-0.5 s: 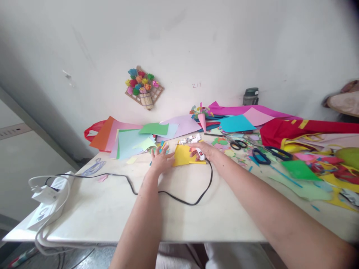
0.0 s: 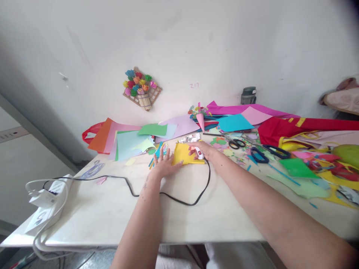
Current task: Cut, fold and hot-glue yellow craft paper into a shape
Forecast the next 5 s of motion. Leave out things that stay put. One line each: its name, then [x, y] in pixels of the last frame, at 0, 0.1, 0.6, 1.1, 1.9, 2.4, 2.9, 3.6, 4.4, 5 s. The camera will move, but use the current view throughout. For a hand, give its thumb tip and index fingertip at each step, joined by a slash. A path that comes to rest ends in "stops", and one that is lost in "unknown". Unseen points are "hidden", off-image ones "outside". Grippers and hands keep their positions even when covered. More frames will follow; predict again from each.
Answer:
left hand: [182, 162]/[174, 154] [182, 162]/[173, 153] [180, 158]/[170, 150] [185, 159]/[177, 153] [181, 153]/[177, 148] [182, 156]/[174, 147] [182, 153]/[176, 146] [167, 150]/[166, 151] [178, 157]/[176, 153] [178, 153]/[178, 152]

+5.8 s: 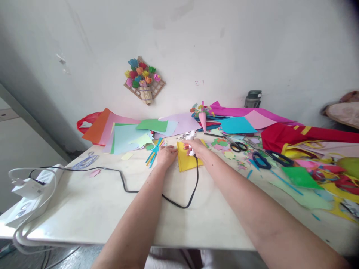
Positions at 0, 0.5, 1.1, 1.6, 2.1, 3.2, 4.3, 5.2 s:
white hot glue gun: [190, 138] [194, 139] [194, 142] [193, 142] [194, 142] [197, 137] [194, 139] [194, 140]
right hand: [182, 142]/[185, 143] [188, 144]/[193, 148] [188, 146]/[194, 150] [187, 146]/[194, 151] [190, 149]/[193, 151] [193, 143]/[194, 144] [189, 145]/[190, 146] [190, 147]/[191, 149]

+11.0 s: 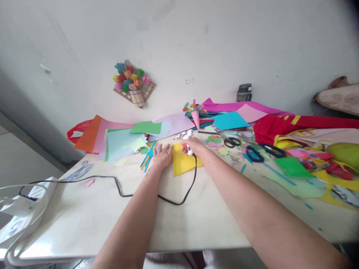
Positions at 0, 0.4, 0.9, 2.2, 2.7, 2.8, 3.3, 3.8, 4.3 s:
left hand: [172, 151]/[174, 146] [169, 150]/[170, 144] [171, 149]/[172, 144] [171, 151]/[166, 143] [172, 153]/[171, 148] stops

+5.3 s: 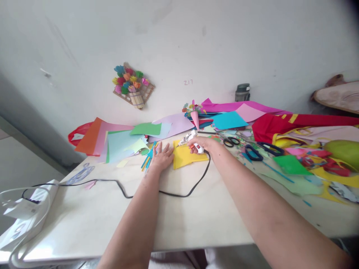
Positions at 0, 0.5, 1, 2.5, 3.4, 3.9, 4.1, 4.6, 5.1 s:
folded yellow craft paper: [186, 155] [180, 145] [182, 151] stops
left hand: [173, 154]/[174, 148] [171, 150]/[170, 143] [171, 154]/[167, 145] [178, 153]/[164, 140] [172, 150]/[165, 140] [171, 150]/[168, 139] [167, 146]/[165, 141] [175, 154]/[174, 142] [171, 151]/[165, 140]

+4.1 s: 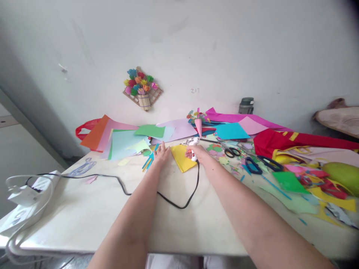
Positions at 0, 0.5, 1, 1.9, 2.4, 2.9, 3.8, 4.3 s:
left hand: [169, 150]/[168, 144] [177, 158]/[177, 147] [173, 155]/[168, 143] [175, 153]/[171, 141] [173, 154]/[174, 145] [176, 156]/[177, 149] [175, 158]/[176, 149] [174, 158]/[179, 150]
right hand: [186, 148]/[187, 149] [185, 148]/[187, 148] [186, 148]/[187, 148] [186, 148]/[187, 148] [186, 148]/[188, 147] [187, 145]/[187, 146] [186, 142]/[187, 144] [185, 141]/[186, 143]

